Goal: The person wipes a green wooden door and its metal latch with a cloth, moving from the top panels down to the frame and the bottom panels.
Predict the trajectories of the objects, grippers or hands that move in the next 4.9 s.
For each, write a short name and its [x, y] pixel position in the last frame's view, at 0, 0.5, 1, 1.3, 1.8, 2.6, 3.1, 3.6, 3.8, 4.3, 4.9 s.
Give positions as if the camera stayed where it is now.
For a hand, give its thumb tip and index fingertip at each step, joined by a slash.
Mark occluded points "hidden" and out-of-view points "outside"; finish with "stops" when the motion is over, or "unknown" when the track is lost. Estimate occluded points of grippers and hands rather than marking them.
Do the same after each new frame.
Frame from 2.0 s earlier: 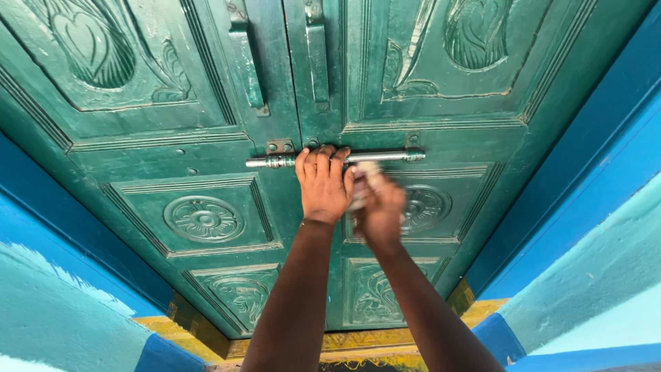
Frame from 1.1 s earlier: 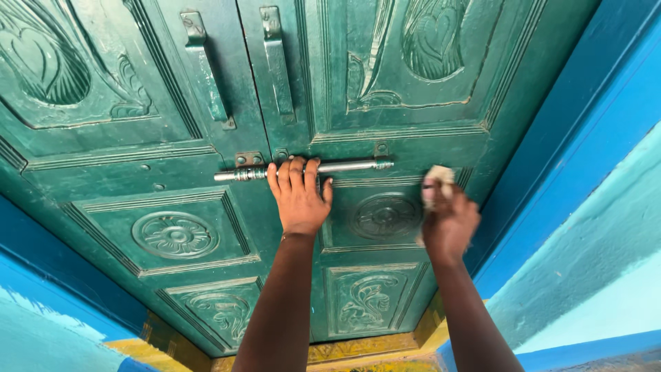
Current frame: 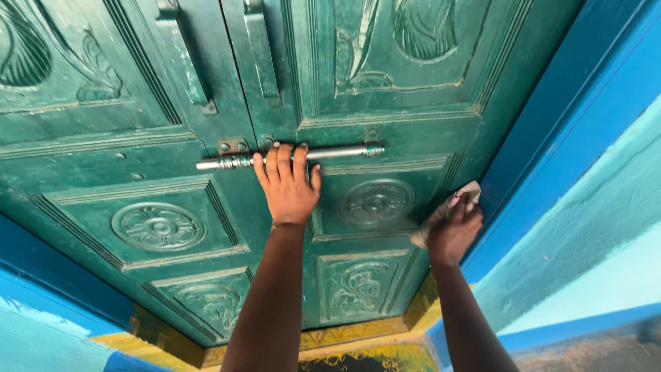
beige and pink cloth: [452, 207] [432, 217] [436, 203] [430, 180] [420, 173] [327, 204] [345, 223] [357, 203] [378, 200] [359, 204] [362, 203]
left hand: [316, 166]/[302, 145] [313, 166]/[299, 145] [317, 169]/[299, 145] [322, 173]/[296, 147] [319, 176]/[298, 148] [306, 175]/[301, 150] [309, 175]/[302, 151] [317, 181]/[315, 155] [348, 219]/[355, 184] [333, 210]/[351, 178] [344, 210]/[353, 179]
right hand: [447, 214]/[462, 191] [430, 228]/[436, 196] [436, 214]/[442, 186] [414, 190]/[443, 165] [406, 177]/[438, 156] [323, 223]/[317, 205] [347, 225]/[353, 201] [355, 217]/[360, 194] [364, 210]/[379, 185] [356, 220]/[359, 193] [354, 225]/[357, 199]

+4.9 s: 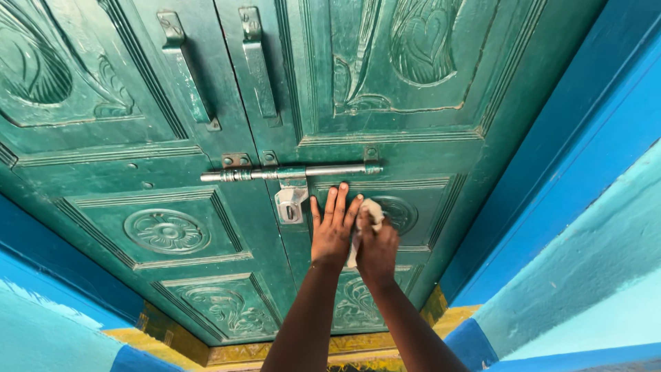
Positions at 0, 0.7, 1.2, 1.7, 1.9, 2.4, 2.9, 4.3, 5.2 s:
beige and pink cloth: [368, 217] [395, 223] [376, 222] [397, 220] [384, 255] [405, 258] [453, 220] [411, 253] [362, 269]
left hand: [350, 223]/[359, 193] [342, 225]/[359, 193] [350, 224]/[361, 194] [340, 224]/[359, 194] [343, 222]/[360, 194] [355, 229]/[360, 196] [355, 233]/[358, 197] [321, 257]/[330, 227] [311, 255]/[327, 228]
right hand: [359, 238]/[362, 212] [390, 240]/[396, 207] [371, 241]/[378, 209] [395, 239]/[401, 212] [389, 255]/[391, 229] [403, 265]/[402, 238] [451, 233]/[447, 218] [405, 249]/[435, 244] [364, 277]/[374, 257]

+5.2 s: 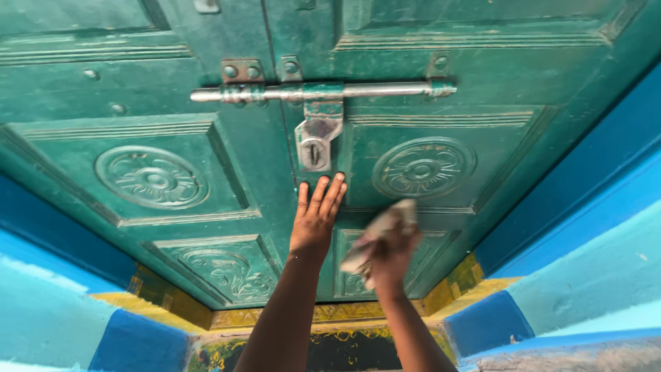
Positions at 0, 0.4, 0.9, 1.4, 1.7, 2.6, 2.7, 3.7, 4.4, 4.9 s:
beige and pink cloth: [380, 234] [364, 237] [360, 204] [368, 183] [375, 159] [336, 216] [332, 217] [267, 170] [340, 196] [297, 194]
left hand: [322, 215]/[343, 182] [320, 219]/[344, 186] [320, 223]/[316, 176] [320, 229]/[317, 179] [321, 230]/[316, 179] [313, 248]/[303, 212] [322, 252]/[322, 216] [299, 189]/[251, 162] [346, 206]/[340, 180] [305, 214]/[309, 191]
right hand: [382, 243]/[397, 220] [367, 243]/[368, 221] [373, 212]/[390, 192] [375, 193]/[396, 166] [369, 162]/[382, 147] [336, 221]/[344, 194] [332, 226]/[337, 199] [357, 138]/[376, 105] [363, 143]/[384, 113] [364, 145]/[386, 114]

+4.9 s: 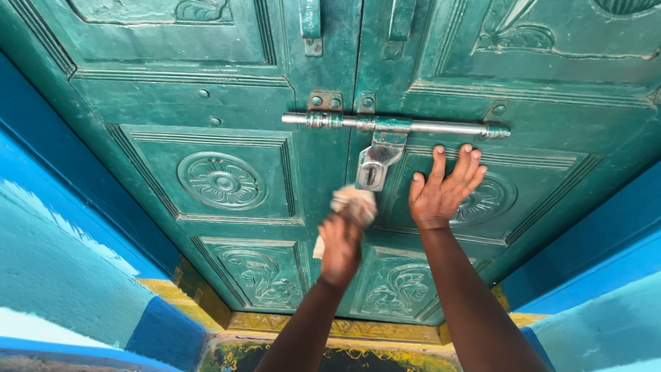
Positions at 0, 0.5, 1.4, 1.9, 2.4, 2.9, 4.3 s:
beige and pink cloth: [349, 209] [327, 199] [293, 183] [282, 162] [284, 174] [258, 158] [124, 155]
left hand: [353, 229]/[361, 207] [337, 220]/[339, 196] [306, 209]/[310, 171] [301, 191]/[297, 143] [287, 209]/[298, 181] [272, 188]/[263, 144] [142, 167]/[126, 156]
right hand: [419, 171]/[442, 146] [417, 170]/[439, 144] [343, 189]/[392, 162] [351, 188]/[393, 164] [342, 211]/[355, 187] [293, 163]/[289, 139] [286, 161]/[281, 139]

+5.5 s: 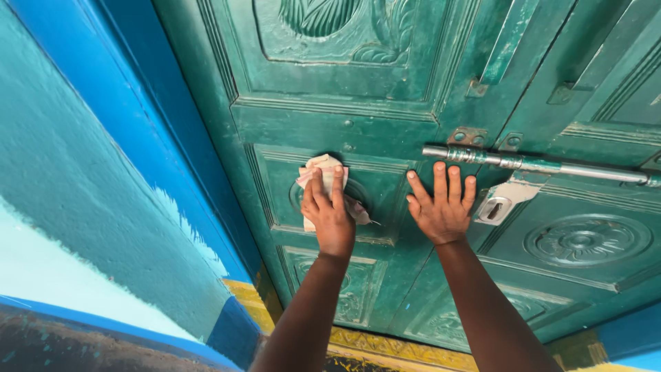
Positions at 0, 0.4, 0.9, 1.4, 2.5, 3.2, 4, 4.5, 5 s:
beige and pink cloth: [325, 181] [329, 183] [310, 201] [278, 210] [288, 219] [338, 207] [417, 213] [405, 237] [390, 246]
left hand: [349, 197]/[338, 169] [338, 210]/[342, 175] [314, 228]/[325, 199] [283, 226]/[278, 193] [299, 241]/[290, 212] [352, 225]/[340, 194] [353, 209]/[353, 166] [341, 203]/[358, 165] [340, 201]/[356, 164]
right hand: [409, 191]/[409, 170] [363, 187]/[365, 163] [359, 188]/[363, 164] [359, 188]/[364, 164] [363, 188]/[366, 164] [368, 187]/[371, 165] [408, 219]/[435, 191] [387, 240]/[382, 224] [367, 245]/[367, 231]

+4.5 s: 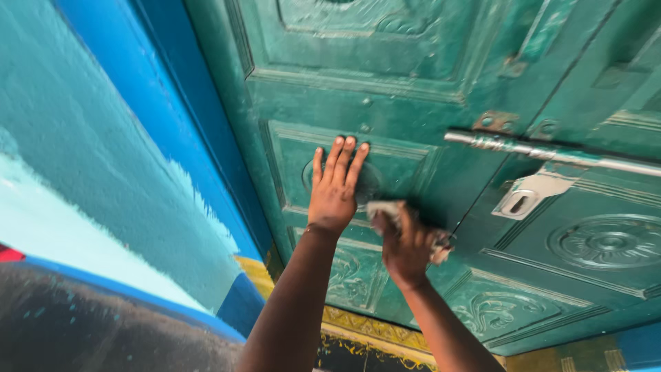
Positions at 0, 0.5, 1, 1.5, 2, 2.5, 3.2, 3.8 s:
beige and pink cloth: [405, 223] [390, 230] [399, 245] [392, 221] [392, 231] [357, 245] [319, 242] [281, 250]
left hand: [342, 184]/[362, 146] [341, 182]/[359, 144] [344, 183]/[356, 143] [353, 183]/[354, 143] [331, 180]/[347, 147] [270, 185]/[278, 155] [270, 202]/[283, 174] [268, 206]/[283, 177]
right hand: [387, 225]/[382, 208] [366, 228]/[367, 214] [384, 250]/[373, 234] [365, 222]/[363, 208] [382, 226]/[391, 210] [358, 242]/[385, 237] [328, 236]/[346, 224] [285, 237]/[282, 222]

